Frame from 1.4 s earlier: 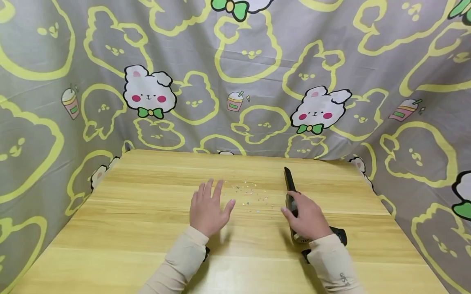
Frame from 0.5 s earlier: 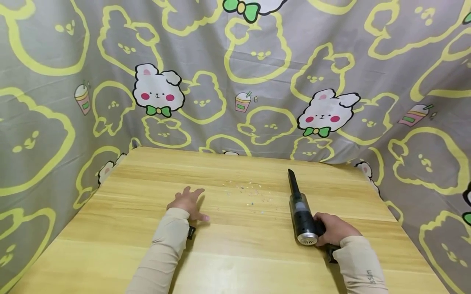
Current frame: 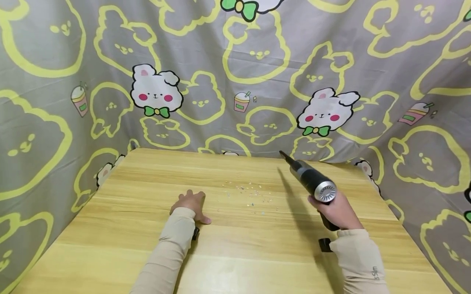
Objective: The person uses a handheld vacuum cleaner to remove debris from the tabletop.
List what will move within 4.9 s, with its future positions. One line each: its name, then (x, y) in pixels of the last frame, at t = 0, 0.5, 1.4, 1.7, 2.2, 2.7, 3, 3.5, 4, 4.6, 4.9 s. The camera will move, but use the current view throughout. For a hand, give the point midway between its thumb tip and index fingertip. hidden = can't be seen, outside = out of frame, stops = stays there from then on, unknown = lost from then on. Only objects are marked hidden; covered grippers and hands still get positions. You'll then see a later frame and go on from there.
black handheld vacuum cleaner: (312, 179) (320, 171) (320, 170) (314, 172) (302, 175) (292, 178) (286, 180) (280, 183) (282, 184) (281, 183) (278, 183)
left hand: (207, 210) (207, 210) (203, 201) (196, 200) (201, 218) (208, 194) (198, 197) (196, 201) (205, 203) (214, 206) (217, 207)
right hand: (314, 194) (316, 186) (316, 186) (313, 188) (302, 193) (293, 196) (287, 197) (283, 201) (285, 201) (284, 201) (281, 201)

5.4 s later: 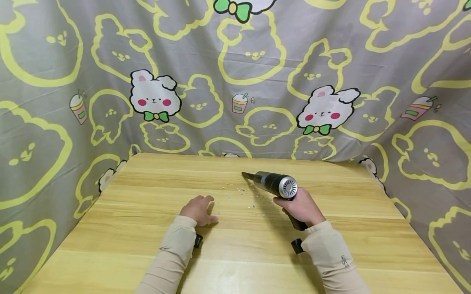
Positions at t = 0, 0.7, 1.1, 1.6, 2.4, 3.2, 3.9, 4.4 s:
black handheld vacuum cleaner: (275, 184) (273, 183) (272, 184) (269, 186) (266, 187) stops
left hand: (216, 211) (208, 208) (205, 206) (199, 205) (194, 204) (196, 204) (203, 206) (205, 206)
right hand: (278, 201) (275, 200) (274, 201) (272, 204) (269, 205) stops

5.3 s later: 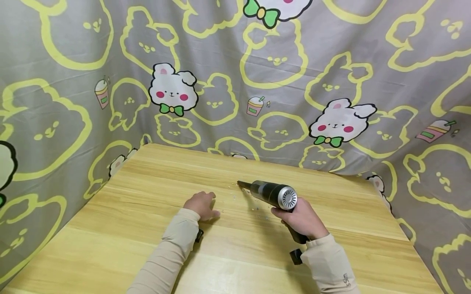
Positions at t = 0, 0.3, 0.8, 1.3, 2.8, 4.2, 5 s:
left hand: (218, 207) (218, 207) (218, 207) (217, 206) (204, 201) (205, 202) (212, 213)

